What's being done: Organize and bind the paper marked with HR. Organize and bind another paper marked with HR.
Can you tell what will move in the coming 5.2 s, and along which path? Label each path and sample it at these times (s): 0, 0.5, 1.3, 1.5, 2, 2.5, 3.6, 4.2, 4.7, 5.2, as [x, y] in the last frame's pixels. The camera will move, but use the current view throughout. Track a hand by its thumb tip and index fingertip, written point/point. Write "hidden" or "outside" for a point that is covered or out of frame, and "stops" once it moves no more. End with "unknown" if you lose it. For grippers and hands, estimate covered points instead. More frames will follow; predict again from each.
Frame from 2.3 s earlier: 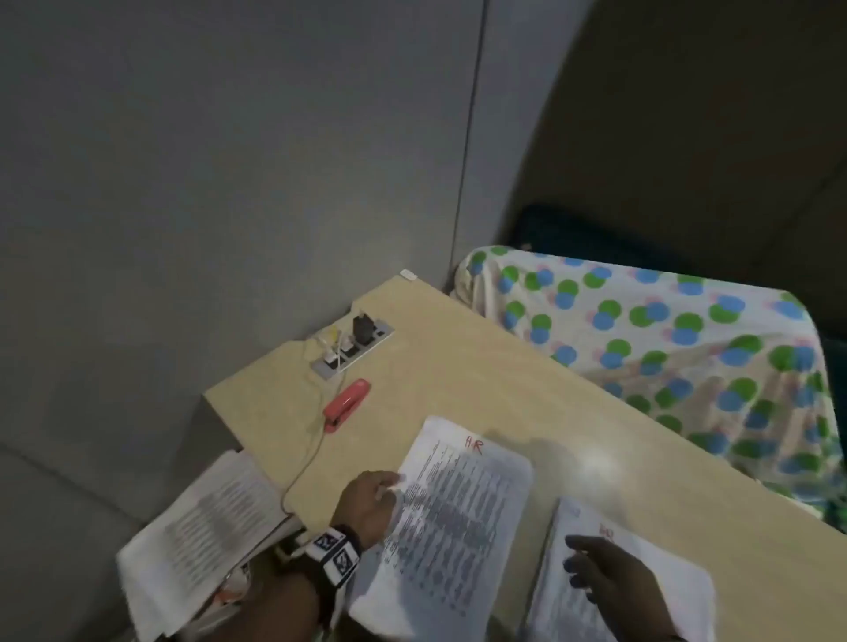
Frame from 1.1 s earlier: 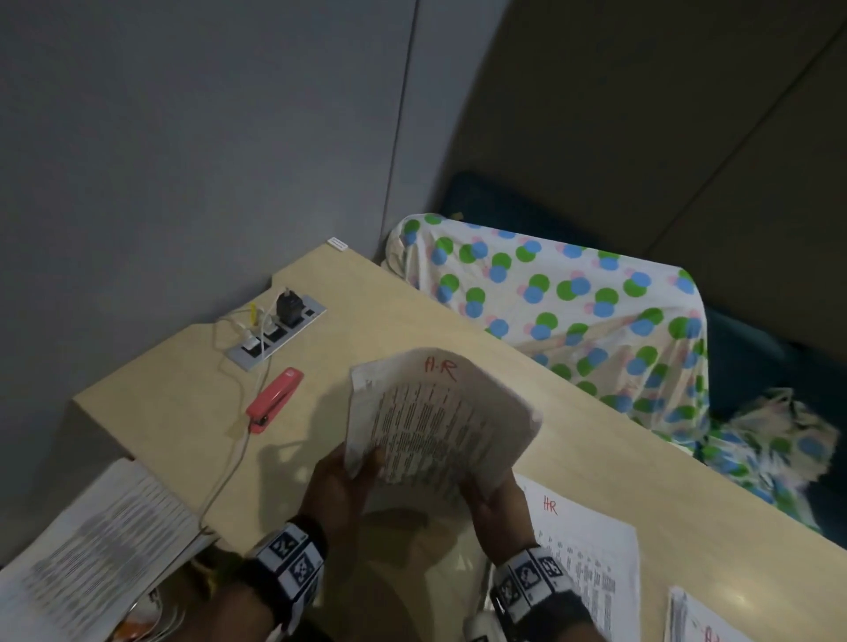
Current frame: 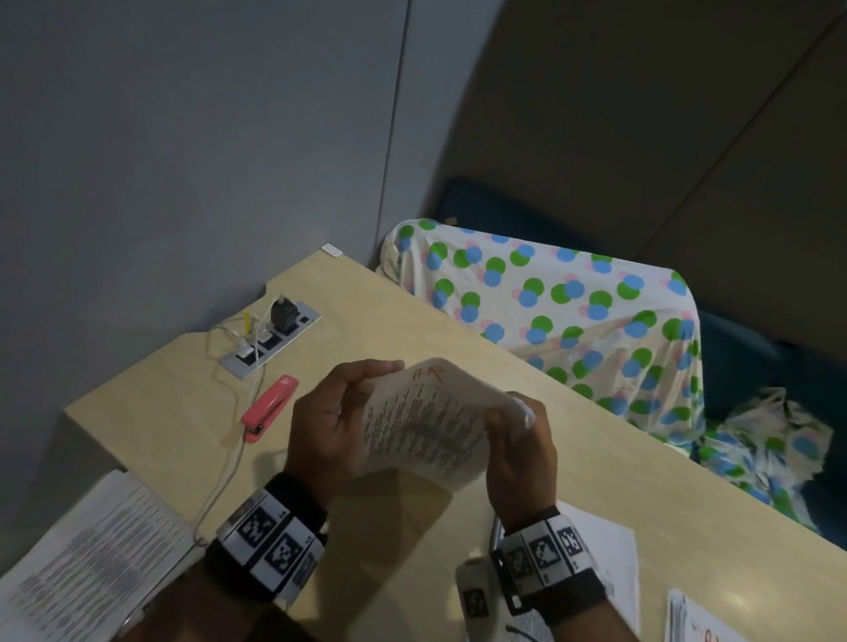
paper stack marked HR: [430, 424] [414, 444] [381, 546] [384, 548] [397, 546] [391, 534] [394, 532] [384, 570] [388, 541] [337, 502]
red stapler: [269, 408] [269, 408] [315, 432] [368, 430] [470, 488] [473, 508] [463, 400] [454, 397] [480, 417] [624, 591]
left hand: [369, 375]/[390, 363] [367, 410]/[370, 398] [317, 433]/[313, 434] [356, 440]/[352, 422] [379, 443]/[361, 427] [376, 434]/[370, 446] [413, 442]/[415, 438] [416, 462]/[390, 415] [384, 444]/[369, 416] [429, 482]/[433, 464]
right hand: [497, 411]/[490, 404] [491, 406]/[488, 395] [459, 499]/[479, 490] [465, 487]/[506, 467] [453, 475]/[457, 493] [457, 503]/[463, 511] [458, 371]/[451, 376] [449, 365]/[435, 385] [470, 389]/[470, 391] [593, 599]/[602, 612]

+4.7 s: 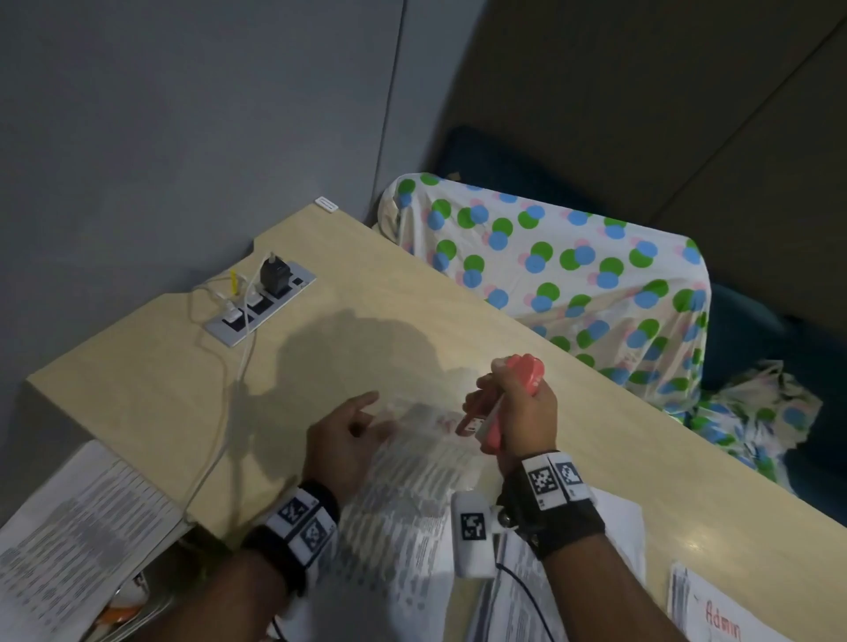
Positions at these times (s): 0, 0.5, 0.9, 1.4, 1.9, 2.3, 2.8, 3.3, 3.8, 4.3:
paper stack marked HR: [397, 523] [341, 478] stops
paper stack marked HR: [556, 582] [556, 582] [565, 602] [570, 575] [619, 519] [610, 532] [641, 537] [644, 544] [646, 545] [671, 569]
red stapler: [507, 400] [635, 571] [636, 604] [645, 600] [699, 583] [739, 568] [726, 569] [746, 574] [765, 574] outside
left hand: [396, 425]/[379, 393] [440, 461]/[443, 442] [535, 543]/[515, 558] [539, 537]/[538, 512] [541, 511]/[571, 493] [563, 513]/[565, 509] [611, 517]/[605, 492] [598, 505]/[610, 507] [604, 503]/[614, 507] [648, 501]/[624, 519]
right hand: [494, 368]/[495, 370] [604, 578]/[612, 590] [612, 607]/[615, 616] [609, 595]/[621, 590] [652, 545]/[676, 556] [693, 535]/[701, 538] [693, 528]/[706, 541] [711, 536]/[730, 553] [724, 531]/[745, 545] outside

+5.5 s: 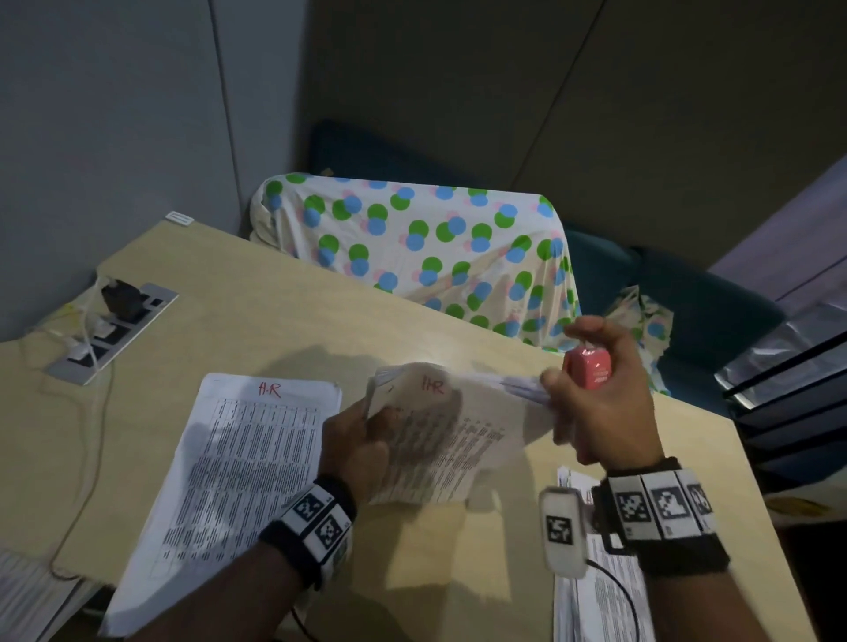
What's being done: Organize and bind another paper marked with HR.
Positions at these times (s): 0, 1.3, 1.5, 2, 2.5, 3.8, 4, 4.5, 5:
paper stack marked HR: [450, 430] [469, 404] [468, 406] [459, 415] [462, 419] [432, 425] [430, 425] [433, 423] [430, 449]
red stapler: [586, 369] [553, 423] [563, 424] [570, 414] [573, 415] [453, 373] [450, 372] [445, 359] [517, 369]
left hand: [389, 404]/[397, 418] [419, 380]/[412, 373] [433, 384]/[409, 355] [425, 382]/[399, 343] [411, 385]/[413, 373] [402, 393]/[406, 383] [404, 390]/[413, 385] [422, 404]/[418, 410] [400, 400]/[397, 410]
right hand: [538, 372]/[574, 328] [514, 411]/[528, 404] [522, 413]/[540, 391] [537, 406]/[548, 399] [542, 402]/[553, 400] [460, 329]/[454, 330] [447, 331]/[440, 336] [433, 319]/[427, 335] [502, 323]/[511, 326]

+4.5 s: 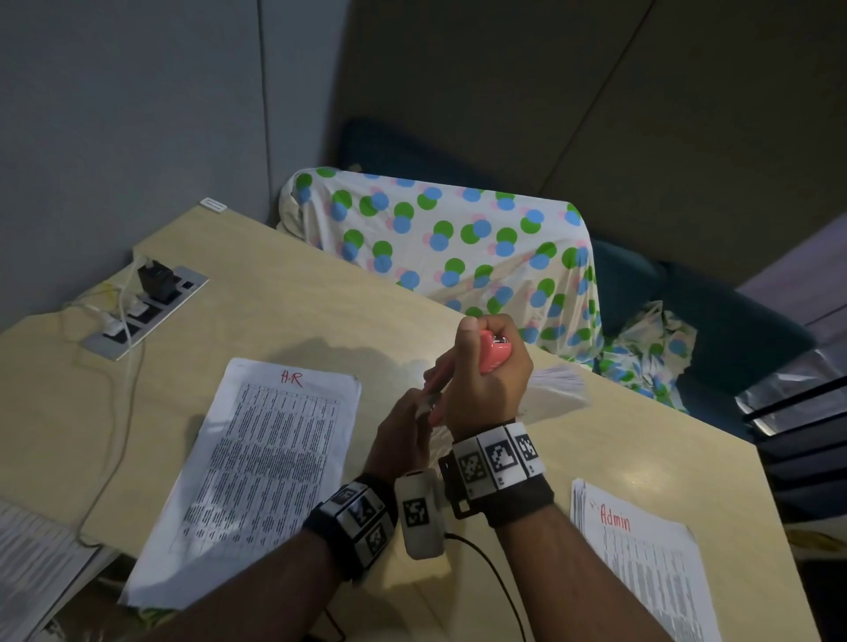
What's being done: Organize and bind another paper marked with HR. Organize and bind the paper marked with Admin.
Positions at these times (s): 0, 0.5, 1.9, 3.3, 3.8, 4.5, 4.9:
paper stack marked HR: [463, 424] [455, 449] [485, 514] stops
paper stack marked Admin: [648, 569] [648, 569] [648, 569] [670, 551] [737, 566] [725, 558] [707, 550]
red stapler: [479, 360] [554, 376] outside [740, 579] [755, 608] [763, 604] [768, 597]
left hand: [450, 404]/[443, 409] [426, 398]/[421, 408] [542, 534]/[534, 530] [579, 529]/[599, 513] [668, 542]/[661, 503] [659, 506]/[659, 484] [623, 504]/[624, 490]
right hand: [470, 319]/[460, 335] [542, 328]/[550, 332] outside [708, 554]/[726, 544] [715, 570]/[750, 568] [745, 558]/[748, 572] [746, 554]/[760, 563]

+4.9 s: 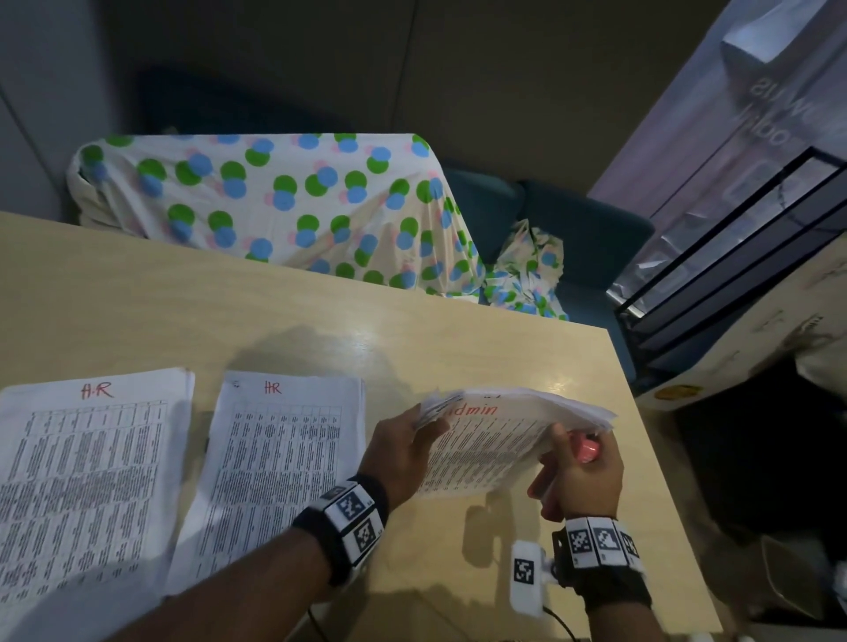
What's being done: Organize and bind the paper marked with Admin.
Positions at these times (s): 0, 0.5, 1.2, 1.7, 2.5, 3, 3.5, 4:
paper stack marked Admin: [496, 437] [480, 432] [469, 435] [552, 415] [546, 410] [466, 422] [445, 403] [366, 429]
red stapler: [577, 457] [559, 455] [494, 390] [488, 385] [477, 364] [553, 398] [529, 429] [476, 418]
left hand: [444, 417]/[449, 403] [445, 410]/[454, 414] [440, 399]/[455, 376] [441, 401]/[465, 383] [455, 422]/[457, 423] [440, 369]/[437, 356] [404, 319]/[396, 297] [320, 330]/[313, 304]
right hand: [558, 426]/[570, 429] [566, 410]/[589, 423] [469, 357]/[484, 356] [467, 347]/[483, 351] [462, 327]/[451, 351] [573, 341]/[568, 353] [508, 384]/[516, 364] [442, 377]/[449, 383]

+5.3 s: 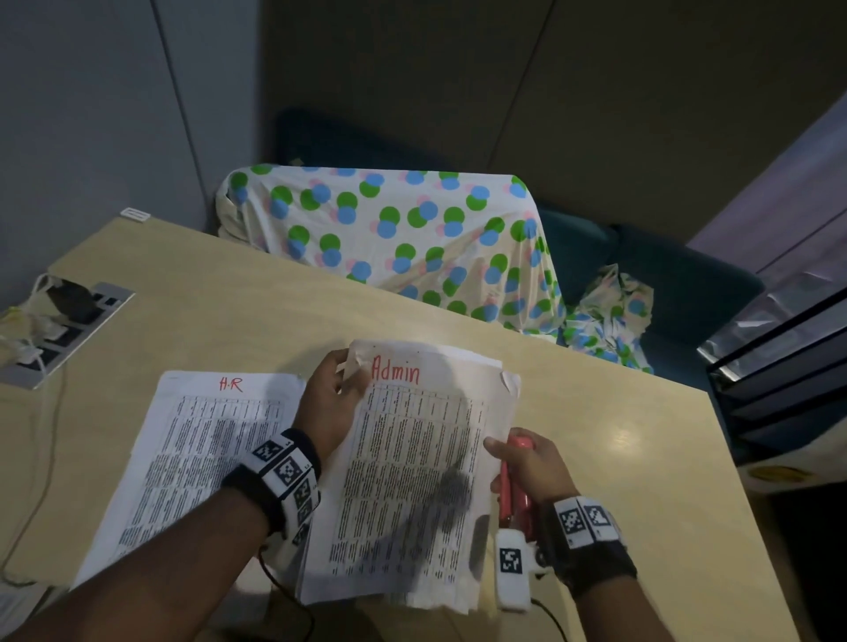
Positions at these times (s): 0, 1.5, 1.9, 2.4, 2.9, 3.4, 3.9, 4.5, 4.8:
paper stack marked Admin: [408, 477] [377, 496] [369, 501] [376, 499] [398, 480] [253, 471] [212, 492] [194, 492] [195, 497]
red stapler: [515, 483] [467, 476] [459, 479] [457, 484] [469, 503] [348, 464] [307, 463] [285, 474] [291, 479]
left hand: [368, 365]/[367, 355] [344, 406]/[336, 401] [328, 432]/[327, 419] [343, 439]/[326, 436] [361, 424]/[357, 412] [208, 397]/[212, 389] [159, 439]/[128, 432] [167, 429]/[126, 431] [152, 427]/[137, 392]
right hand: [487, 444]/[495, 453] [447, 462]/[450, 456] [439, 466]/[444, 456] [438, 476]/[442, 476] [444, 483]/[459, 484] [315, 441]/[317, 439] [281, 462]/[292, 454] [255, 473]/[273, 461] [267, 470]/[274, 471]

